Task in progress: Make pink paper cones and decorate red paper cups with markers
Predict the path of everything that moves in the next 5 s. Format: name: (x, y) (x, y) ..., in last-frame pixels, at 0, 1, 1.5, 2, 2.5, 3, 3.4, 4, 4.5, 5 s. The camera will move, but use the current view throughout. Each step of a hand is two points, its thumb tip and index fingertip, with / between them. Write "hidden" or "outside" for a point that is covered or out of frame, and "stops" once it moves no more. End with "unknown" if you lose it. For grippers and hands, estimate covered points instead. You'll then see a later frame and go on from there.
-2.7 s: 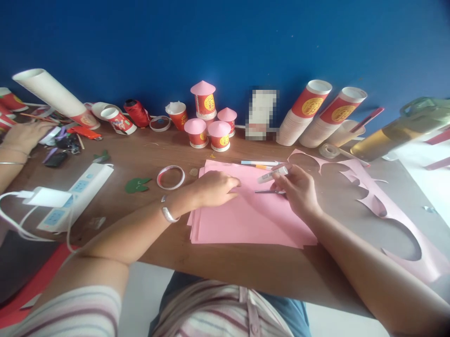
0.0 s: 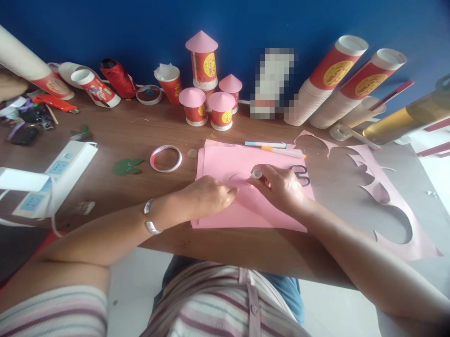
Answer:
small white glue tube: (256, 175) (252, 178) (258, 171) (273, 170) (266, 170) (273, 167) (268, 164) (267, 164) (269, 164) (273, 158)
left hand: (228, 195)/(233, 191) (228, 194)/(229, 194) (230, 195)/(230, 194) (228, 194)/(223, 199) (233, 188)/(226, 192) (273, 174)/(269, 165) (269, 170)/(259, 163) (269, 171)/(257, 166) (273, 169)/(256, 167) (247, 130)/(257, 147)
right hand: (251, 177)/(254, 179) (247, 181)/(251, 183) (255, 174)/(257, 177) (269, 170)/(270, 172) (264, 170)/(265, 170) (290, 161)/(278, 175) (280, 169)/(276, 161) (281, 167)/(273, 162) (277, 172)/(276, 164) (280, 166)/(279, 161)

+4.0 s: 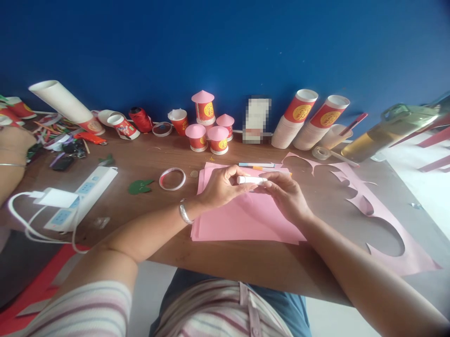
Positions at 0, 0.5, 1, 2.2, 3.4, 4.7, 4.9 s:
small white glue tube: (252, 180) (253, 180) (258, 175) (256, 179) (266, 170) stops
pink paper circle shaped into a cone: (240, 202) (240, 202) (240, 202) (240, 202) (241, 200) (239, 203) (243, 188)
left hand: (255, 186)/(246, 182) (257, 184)/(246, 183) (236, 155)/(246, 167) (245, 176)/(255, 153) (231, 212)/(235, 190) (246, 198)/(244, 188) (248, 183)/(243, 179)
right hand: (264, 182)/(260, 179) (261, 186)/(262, 180) (264, 182)/(265, 178) (262, 188)/(261, 186) (247, 206)/(248, 192) (247, 210)/(244, 185) (249, 197)/(251, 184)

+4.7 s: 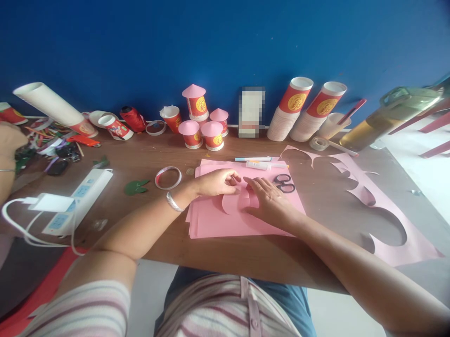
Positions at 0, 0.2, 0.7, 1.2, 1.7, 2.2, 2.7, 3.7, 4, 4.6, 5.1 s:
pink paper circle shaped into a cone: (236, 198) (240, 184) (245, 178) (248, 180) (245, 190) (245, 192) stops
left hand: (242, 194)/(241, 184) (243, 178)/(239, 174) (244, 171)/(237, 168) (247, 171)/(238, 177) (249, 184)/(236, 187) (250, 184)/(240, 190) (252, 184)/(235, 192) (251, 185)/(242, 191) (251, 184)/(240, 191) (250, 182)/(238, 189) (253, 185)/(240, 192)
right hand: (245, 206)/(240, 180) (245, 193)/(248, 179) (256, 180)/(260, 185) (259, 176)/(264, 183) (253, 180)/(257, 187) (252, 184)/(251, 177) (249, 189)/(248, 175) (245, 195)/(244, 176) (244, 195)/(243, 176) (245, 196)/(242, 176) (246, 192)/(243, 177)

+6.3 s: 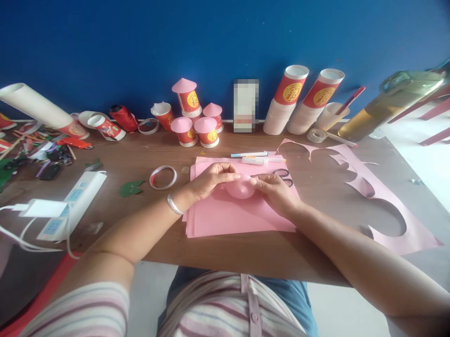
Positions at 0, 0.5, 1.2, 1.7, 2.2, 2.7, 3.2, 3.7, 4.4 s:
pink paper circle shaped into a cone: (242, 186) (242, 184) (242, 188) (242, 187) (241, 188) (239, 179) (241, 176) (241, 182) (242, 182)
left hand: (243, 176)/(233, 180) (242, 174)/(233, 177) (244, 183)/(234, 183) (244, 181)/(234, 181) (247, 182)/(235, 184) (237, 168)/(232, 174) (240, 176)/(242, 176) (244, 185)/(245, 183) (245, 183)/(247, 182)
right hand: (249, 179)/(255, 192) (252, 176)/(254, 185) (243, 194)/(240, 194) (246, 193)/(239, 191) (243, 192)/(241, 194) (250, 180)/(250, 184) (252, 178)/(248, 179) (246, 189)/(245, 184) (248, 189)/(245, 188)

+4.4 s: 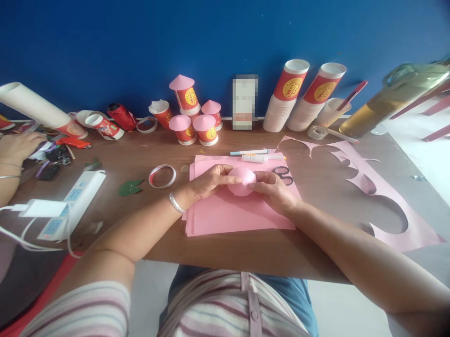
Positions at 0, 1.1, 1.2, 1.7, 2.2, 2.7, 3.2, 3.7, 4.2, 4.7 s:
pink paper circle shaped into a cone: (241, 181) (240, 179) (240, 179) (240, 180) (238, 176) (238, 178) (238, 175) (237, 173) (239, 177) (240, 178)
left hand: (244, 181)/(247, 180) (242, 180)/(243, 181) (242, 181)/(243, 181) (242, 181)/(244, 180) (238, 174)/(244, 175) (240, 178)/(242, 179) (238, 174)/(244, 175) (235, 169)/(240, 170) (239, 174)/(243, 176) (240, 178)/(244, 178)
right hand: (247, 187)/(245, 186) (245, 186)/(245, 186) (245, 185)/(243, 185) (246, 187)/(246, 187) (252, 171)/(249, 178) (245, 186)/(244, 187) (249, 177)/(249, 182) (250, 174)/(248, 181) (252, 173)/(253, 182) (246, 179)/(251, 188)

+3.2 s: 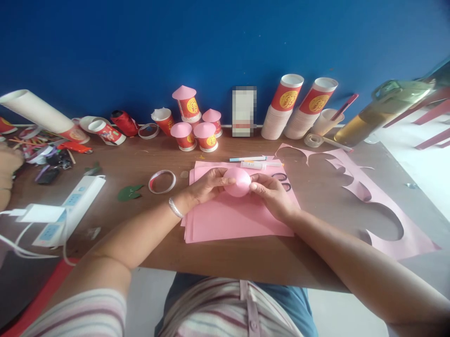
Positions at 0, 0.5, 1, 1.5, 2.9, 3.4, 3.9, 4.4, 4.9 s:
pink paper circle shaped into a cone: (237, 182) (236, 179) (238, 183) (239, 185) (241, 179) (199, 175) (178, 162) stops
left hand: (237, 181)/(243, 181) (235, 176)/(240, 176) (238, 181)/(242, 182) (240, 184)/(243, 184) (234, 169)/(235, 173) (192, 170)/(190, 172) (171, 163)/(170, 158) (172, 166)/(170, 162) (170, 164)/(168, 163)
right hand: (248, 183)/(248, 188) (249, 181)/(247, 187) (251, 179)/(252, 189) (245, 185)/(250, 194) (254, 175)/(254, 187) (244, 184)/(247, 190) (243, 190)/(242, 194) (243, 190)/(242, 194) (248, 181)/(253, 195)

